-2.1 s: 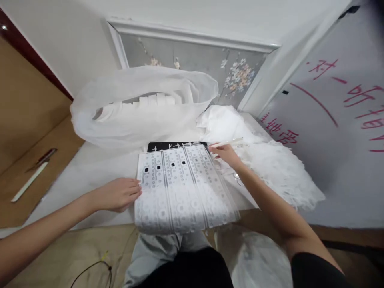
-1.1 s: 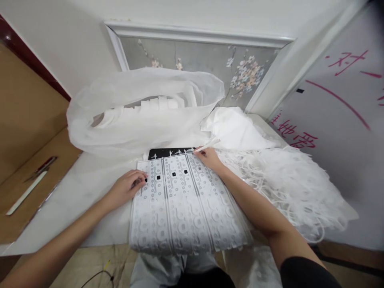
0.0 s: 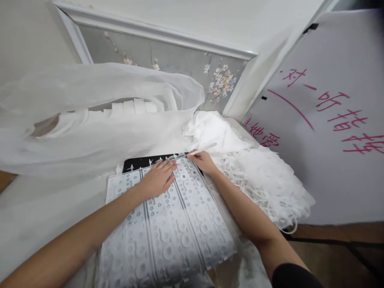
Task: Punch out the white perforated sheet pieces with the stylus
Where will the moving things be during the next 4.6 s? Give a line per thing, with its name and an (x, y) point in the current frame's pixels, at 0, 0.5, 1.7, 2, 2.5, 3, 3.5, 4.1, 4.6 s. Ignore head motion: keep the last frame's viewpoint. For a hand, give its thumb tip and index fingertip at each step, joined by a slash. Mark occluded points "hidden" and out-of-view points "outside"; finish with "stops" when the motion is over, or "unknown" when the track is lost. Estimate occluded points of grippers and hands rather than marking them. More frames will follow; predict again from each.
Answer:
white stylus: (202, 150) (202, 149) (195, 170) (195, 170) (192, 184) (208, 168) (207, 169) (208, 167) (216, 178)
right hand: (189, 154)/(187, 156) (188, 155)/(187, 156) (186, 174)/(184, 176) (186, 174)/(185, 177) (188, 177)/(184, 177) (199, 170)/(197, 170) (198, 171)/(196, 170) (199, 167)/(197, 168) (206, 179)/(203, 178)

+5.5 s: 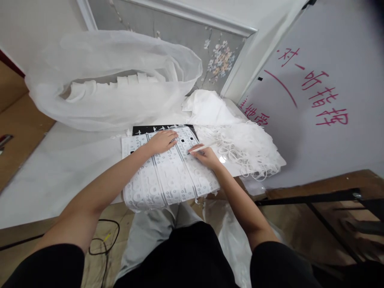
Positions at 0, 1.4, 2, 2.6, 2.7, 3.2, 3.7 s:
white stylus: (201, 148) (215, 146) (211, 149) (211, 151) (209, 154) (211, 147) (226, 142)
left hand: (177, 141)/(179, 136) (183, 154)/(182, 137) (186, 156)/(188, 158) (189, 159)/(191, 155) (191, 162)/(193, 153) (190, 164)/(194, 155) (188, 159)/(187, 157)
right hand: (191, 152)/(188, 152) (204, 148)/(203, 152) (202, 150)/(200, 150) (200, 151)/(197, 151) (200, 152)/(196, 152) (205, 144)/(202, 146) (212, 140)/(210, 141)

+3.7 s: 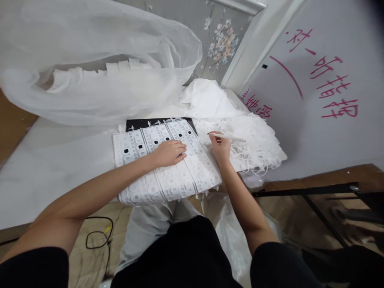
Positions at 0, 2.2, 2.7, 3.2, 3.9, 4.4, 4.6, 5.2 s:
white perforated sheet: (166, 162) (167, 160) (173, 148) (176, 146) (173, 147) stops
white stylus: (227, 137) (192, 117) (220, 103) (212, 110) (149, 122) (158, 121) (157, 122) (153, 125)
right hand: (212, 134)/(209, 135) (186, 121)/(190, 127) (204, 104)/(203, 105) (205, 117)/(204, 118) (138, 126)/(140, 130) (144, 123)/(145, 128) (142, 128)/(143, 131) (141, 131)/(141, 134)

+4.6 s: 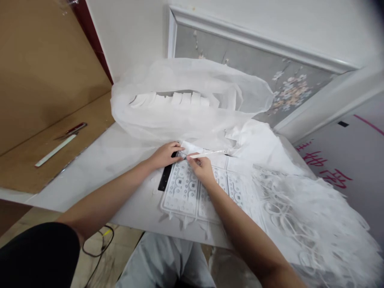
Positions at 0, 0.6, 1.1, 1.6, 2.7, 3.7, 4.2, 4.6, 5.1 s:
white stylus: (203, 155) (199, 156) (192, 164) (189, 164) (214, 154) (204, 162) (203, 159) (202, 160) (192, 172)
right hand: (188, 156)/(186, 159) (185, 159)/(184, 160) (184, 162)/(180, 163) (185, 163)/(181, 162) (202, 154)/(201, 159) (188, 158)/(188, 158) (185, 160)/(184, 160) (185, 161)/(183, 161) (185, 163)/(181, 164)

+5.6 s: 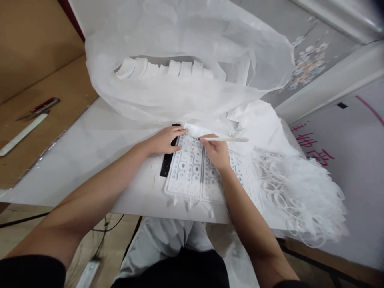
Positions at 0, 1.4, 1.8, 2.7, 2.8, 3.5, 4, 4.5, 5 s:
white stylus: (223, 139) (207, 157) (217, 156) (238, 145) (243, 146) (211, 165) (206, 171) (242, 166) (224, 173)
left hand: (181, 148)/(189, 131) (186, 147)/(186, 147) (185, 147)/(186, 149) (185, 147)/(186, 149) (186, 146)/(186, 149) (187, 145)/(187, 147) (180, 166)/(191, 145) (178, 172)/(190, 142) (178, 172)/(192, 145)
right hand: (202, 139)/(199, 140) (199, 149)/(195, 151) (208, 144)/(202, 142) (218, 136)/(215, 135) (225, 134)/(222, 133) (189, 168)/(189, 165) (186, 170)/(183, 170) (218, 156)/(213, 153) (202, 171)/(201, 170)

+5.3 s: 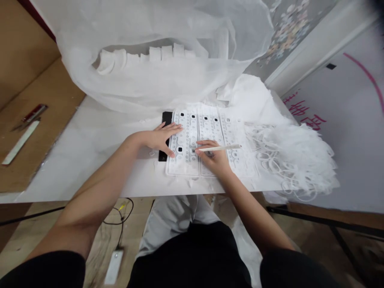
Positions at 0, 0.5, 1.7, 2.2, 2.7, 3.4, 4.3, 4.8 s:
white perforated sheet: (206, 146) (206, 146) (210, 146) (212, 147) (215, 146) (210, 140) stops
white stylus: (218, 148) (215, 151) (251, 121) (251, 119) (252, 117) (254, 113) (203, 142) (203, 143)
left hand: (175, 156)/(185, 129) (175, 156)/(184, 129) (199, 155)/(198, 149) (194, 150)/(194, 151) (195, 143)/(193, 145) (179, 129)/(176, 121) (183, 132)/(188, 132) (181, 149)/(191, 128)
right hand: (196, 150)/(195, 150) (196, 151)/(193, 152) (242, 121)/(243, 124) (242, 118)/(245, 126) unknown

